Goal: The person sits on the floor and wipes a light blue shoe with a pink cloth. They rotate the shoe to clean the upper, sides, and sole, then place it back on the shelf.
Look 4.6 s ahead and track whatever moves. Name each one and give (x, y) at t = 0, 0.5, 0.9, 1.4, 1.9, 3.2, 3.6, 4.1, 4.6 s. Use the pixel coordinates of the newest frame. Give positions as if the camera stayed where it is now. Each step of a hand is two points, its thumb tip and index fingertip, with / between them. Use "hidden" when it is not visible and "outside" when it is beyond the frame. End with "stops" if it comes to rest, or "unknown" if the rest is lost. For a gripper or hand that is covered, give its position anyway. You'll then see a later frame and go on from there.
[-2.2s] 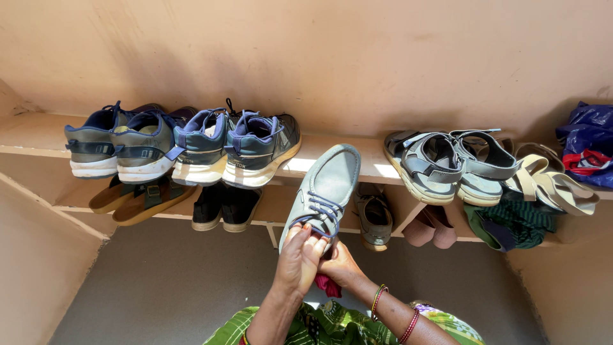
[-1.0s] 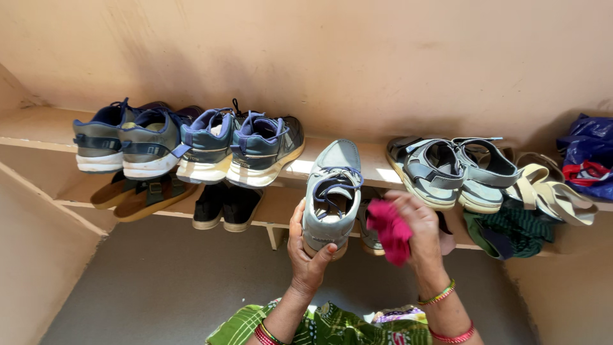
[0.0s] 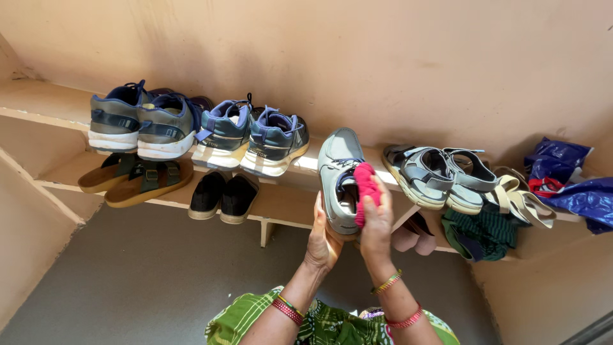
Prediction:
light blue lace-up shoe: (342, 182) (339, 183) (333, 174) (332, 169) (333, 172) (333, 179) (334, 177) stops
pink cloth: (366, 192) (379, 216) (328, 190) (317, 197) (336, 217) (349, 219) (357, 211) (358, 210) (350, 216)
left hand: (321, 209)/(326, 185) (320, 210)/(316, 185) (318, 206)/(313, 182) (305, 201)/(313, 182) (302, 199)/(310, 179) (302, 203)/(320, 191) (303, 202)/(320, 190) (305, 201)/(328, 200) (308, 201)/(329, 193)
right hand: (369, 201)/(374, 182) (381, 217)/(385, 204) (318, 195)/(319, 169) (316, 217)/(310, 197) (331, 242)/(322, 225) (352, 225)/(357, 195) (363, 214)/(366, 200) (327, 223)/(326, 210) (345, 222)/(365, 191)

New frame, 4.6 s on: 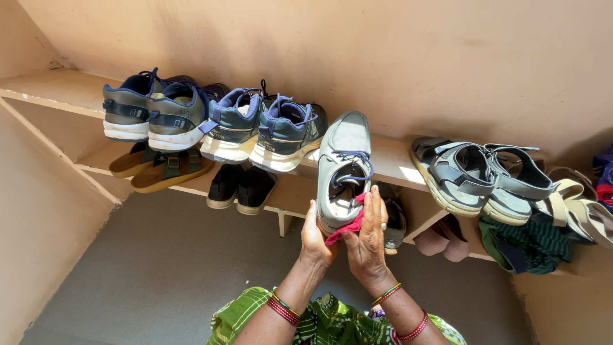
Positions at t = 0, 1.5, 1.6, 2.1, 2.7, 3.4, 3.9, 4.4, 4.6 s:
light blue lace-up shoe: (344, 172) (347, 168) (347, 168) (347, 170) (354, 167) (358, 165) (352, 169) (343, 170) (343, 169)
pink cloth: (350, 222) (353, 218) (359, 218) (378, 203) (343, 217) (353, 211) (346, 220) (367, 213) (369, 199)
left hand: (310, 201)/(335, 192) (324, 204)/(340, 193) (322, 203)/(342, 194) (324, 202)/(347, 196) (336, 206)/(343, 190) (334, 205)/(353, 196) (321, 204)/(353, 210) (310, 196)/(340, 192) (309, 197)/(340, 193)
right hand: (343, 230)/(369, 194) (356, 227)/(357, 213) (361, 222)/(364, 211) (374, 207)/(378, 197) (340, 237)/(333, 218) (344, 225)/(339, 199) (340, 239)/(330, 222) (374, 219)/(370, 203) (366, 217)/(373, 189)

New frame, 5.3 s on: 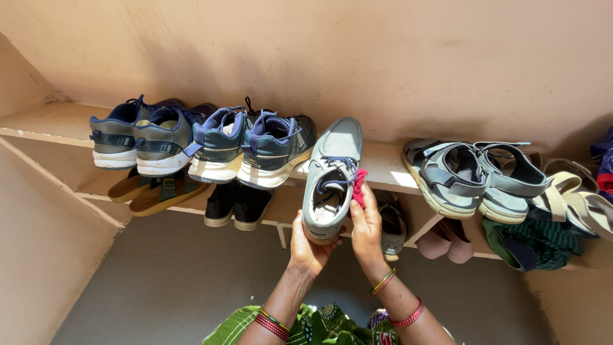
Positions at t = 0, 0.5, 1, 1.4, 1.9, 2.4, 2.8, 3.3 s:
pink cloth: (359, 189) (357, 211) (345, 221) (324, 224) (339, 221) (329, 222) (318, 216) (316, 214)
left hand: (298, 211)/(330, 209) (301, 211)/(330, 200) (301, 212)/(336, 202) (299, 211)/(345, 210) (315, 215)/(319, 199) (337, 241)/(326, 211) (323, 231)/(325, 212) (311, 222)/(305, 194)
right hand: (353, 203)/(359, 181) (333, 233)/(361, 198) (326, 242)/(351, 211) (326, 245)/(317, 230) (345, 231)/(343, 220) (329, 255)/(323, 223) (339, 214)/(352, 180) (330, 220)/(341, 199)

